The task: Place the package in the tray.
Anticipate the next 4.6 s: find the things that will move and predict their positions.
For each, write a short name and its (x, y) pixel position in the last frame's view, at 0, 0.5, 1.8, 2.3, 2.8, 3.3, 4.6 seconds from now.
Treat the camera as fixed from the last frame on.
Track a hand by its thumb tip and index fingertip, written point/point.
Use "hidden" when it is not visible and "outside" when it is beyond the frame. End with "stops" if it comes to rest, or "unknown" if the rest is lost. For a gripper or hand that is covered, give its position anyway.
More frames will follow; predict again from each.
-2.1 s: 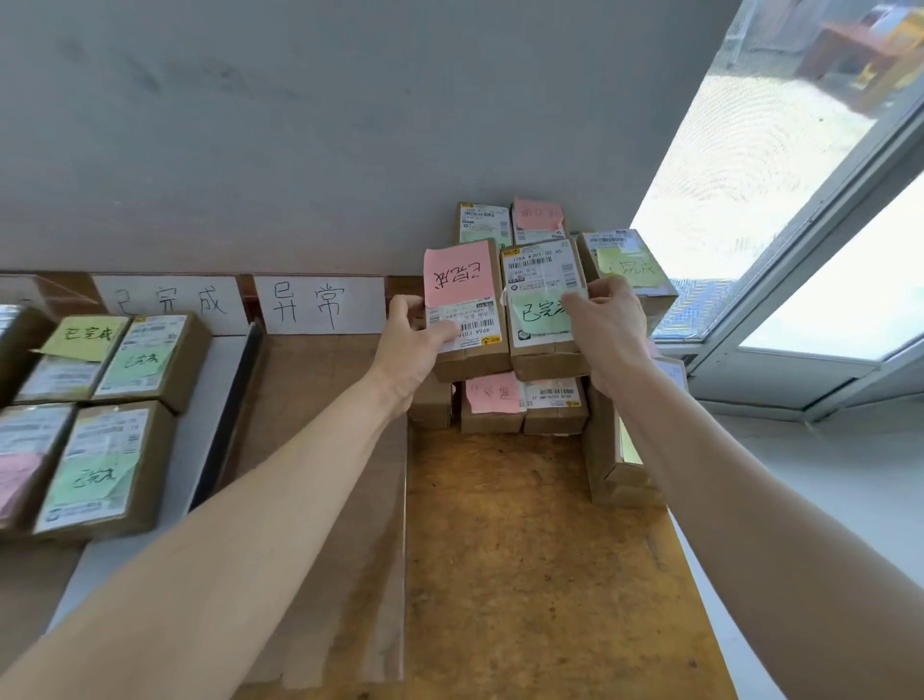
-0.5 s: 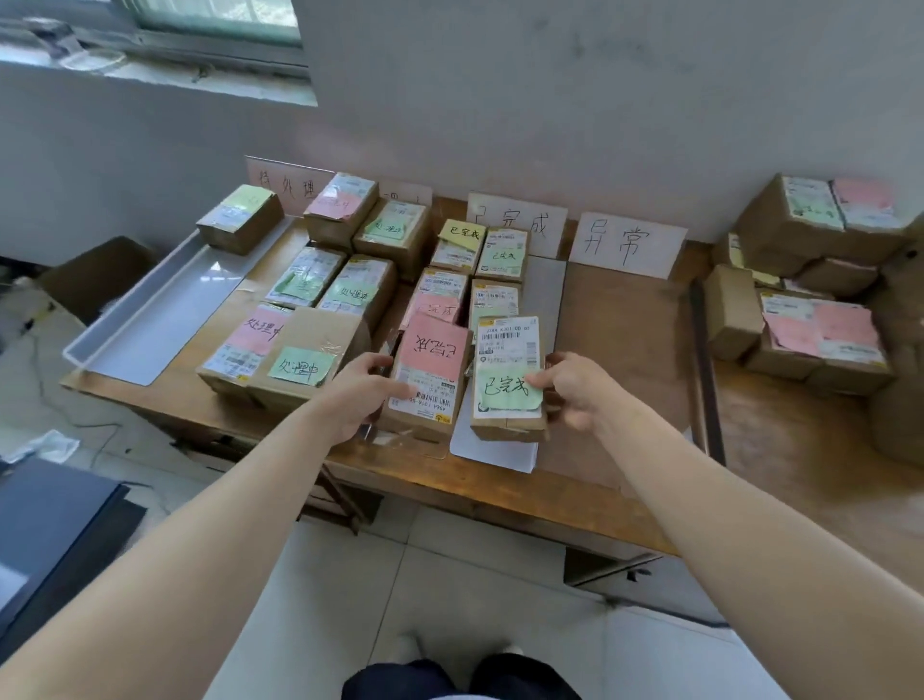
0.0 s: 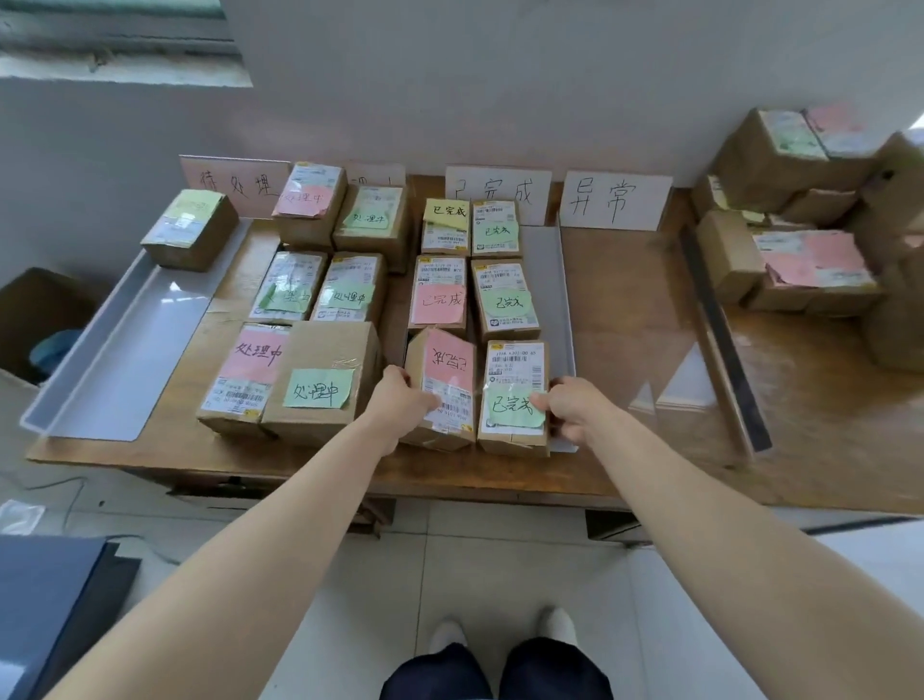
cardboard box with yellow 处理中 note: (902, 300) (902, 300) (902, 300) outside outside (872, 183) (871, 164)
cardboard box with yellow 已完成 note: (895, 180) (895, 180) (895, 180) (895, 180) (895, 180) (905, 184) (902, 141)
left hand: (434, 399)/(411, 378) (447, 353)/(443, 321) outside outside outside outside/(914, 182) outside/(881, 172)
right hand: (531, 404)/(529, 394) (559, 357)/(571, 338) outside outside outside outside outside

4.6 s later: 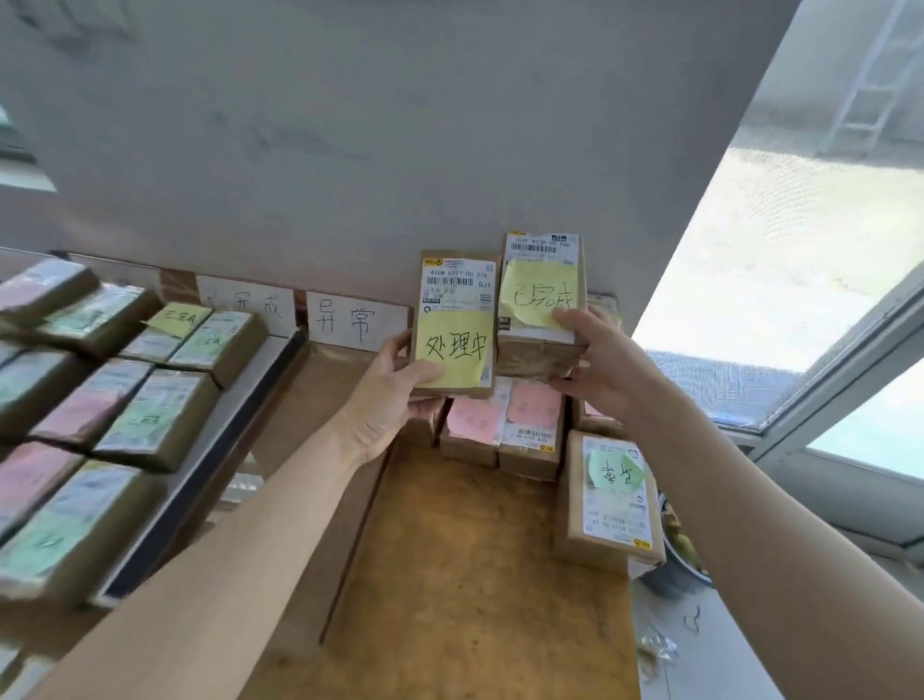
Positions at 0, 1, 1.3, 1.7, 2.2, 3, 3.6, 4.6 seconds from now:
cardboard box with yellow 处理中 note: (455, 323) outside outside outside outside outside outside outside
cardboard box with yellow 已完成 note: (540, 300) (95, 293) (15, 276) outside outside outside outside (124, 309)
left hand: (449, 368)/(431, 335) outside outside outside outside outside outside outside
right hand: (550, 315)/(552, 305) (50, 321)/(94, 295) outside/(7, 281) outside outside outside outside (104, 308)/(114, 317)

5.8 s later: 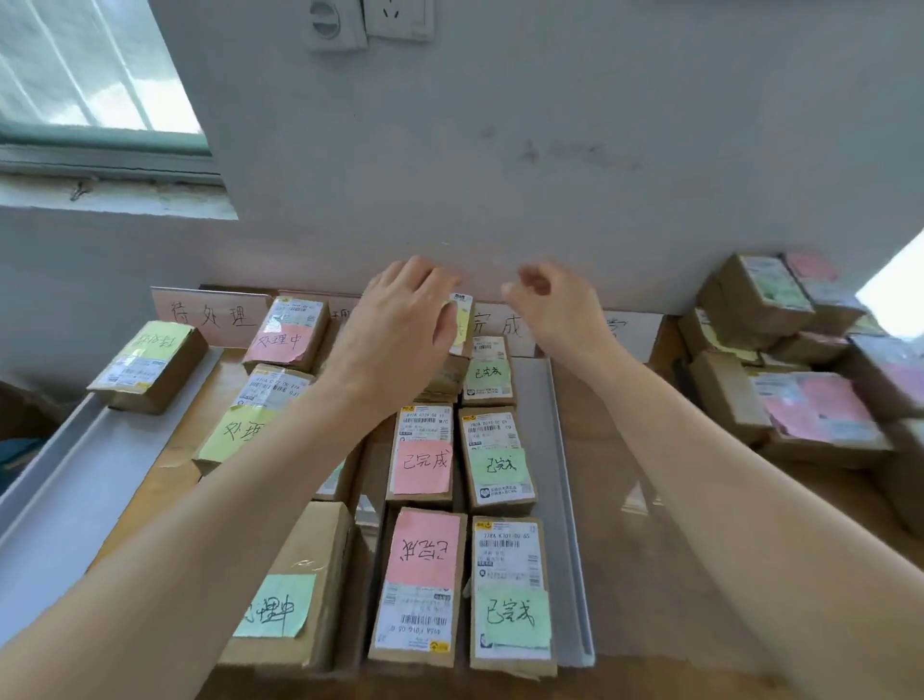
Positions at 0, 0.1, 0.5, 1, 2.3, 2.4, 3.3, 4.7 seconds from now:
left hand: (446, 301)/(453, 281) (476, 291)/(482, 270) (831, 350)/(840, 306) outside outside outside outside/(923, 389) outside
right hand: (506, 278)/(521, 262) (527, 270)/(542, 239) (907, 364)/outside outside outside outside outside outside

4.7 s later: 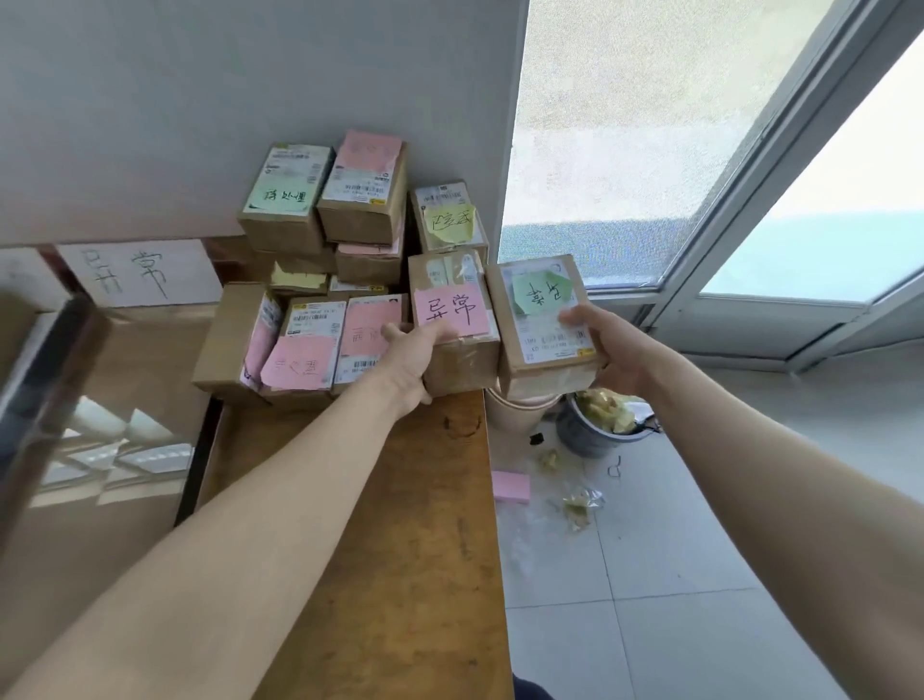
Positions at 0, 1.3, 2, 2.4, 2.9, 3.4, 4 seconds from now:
cardboard box with green 异常 note: (546, 323) (156, 302) (62, 322) (122, 320) (156, 327) (152, 316) (152, 316)
cardboard box with pink 异常 note: (453, 318) outside outside outside (30, 332) (35, 326) (35, 326)
left hand: (456, 327)/(420, 331) outside outside outside outside/(31, 335) outside (172, 324)/(157, 280)
right hand: (559, 321)/(544, 328) (137, 330)/(169, 308) (0, 342)/(100, 312) (77, 322)/(147, 310) (141, 318)/(170, 313) (113, 242)/(138, 223) (313, 265)/(336, 232)

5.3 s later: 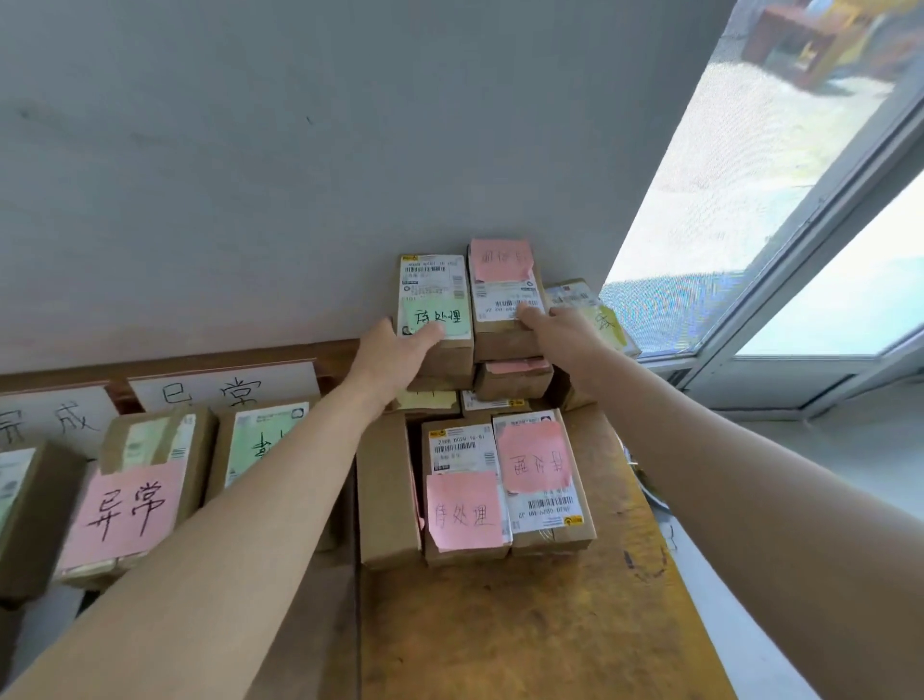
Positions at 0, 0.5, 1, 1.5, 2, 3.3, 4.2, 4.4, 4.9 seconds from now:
cardboard box with green 待处理 note: (435, 313) (431, 297) (356, 600) hidden hidden hidden outside outside outside
cardboard box with pink 待处理 note: (507, 296) (525, 274) (548, 439) outside outside hidden outside outside outside
left hand: (444, 322)/(425, 320) (426, 353)/(405, 311) outside/(279, 591) unknown
right hand: (518, 301)/(523, 327) (536, 323)/(548, 305) (602, 617)/(581, 454) outside unknown

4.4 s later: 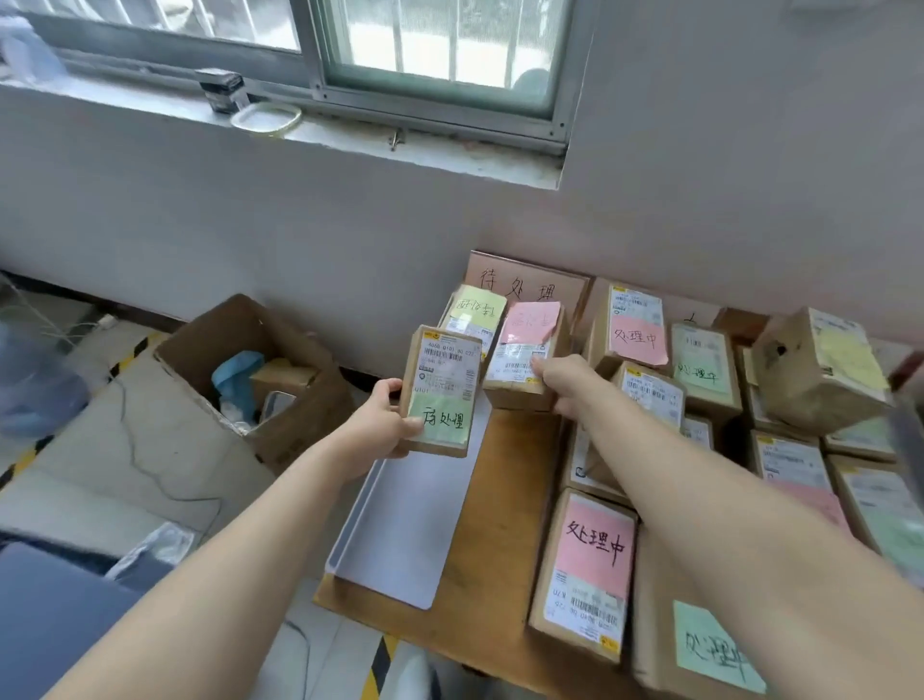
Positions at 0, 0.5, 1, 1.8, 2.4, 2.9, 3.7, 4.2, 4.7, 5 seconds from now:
cardboard box with green 待处理 note: (440, 390) (455, 395) (450, 407) (505, 499) hidden hidden hidden hidden hidden hidden
left hand: (424, 420)/(409, 385) (431, 414)/(425, 384) (420, 414)/(415, 404) outside unknown
right hand: (524, 363)/(531, 371) (546, 356)/(544, 354) (533, 305)/(538, 293) outside unknown

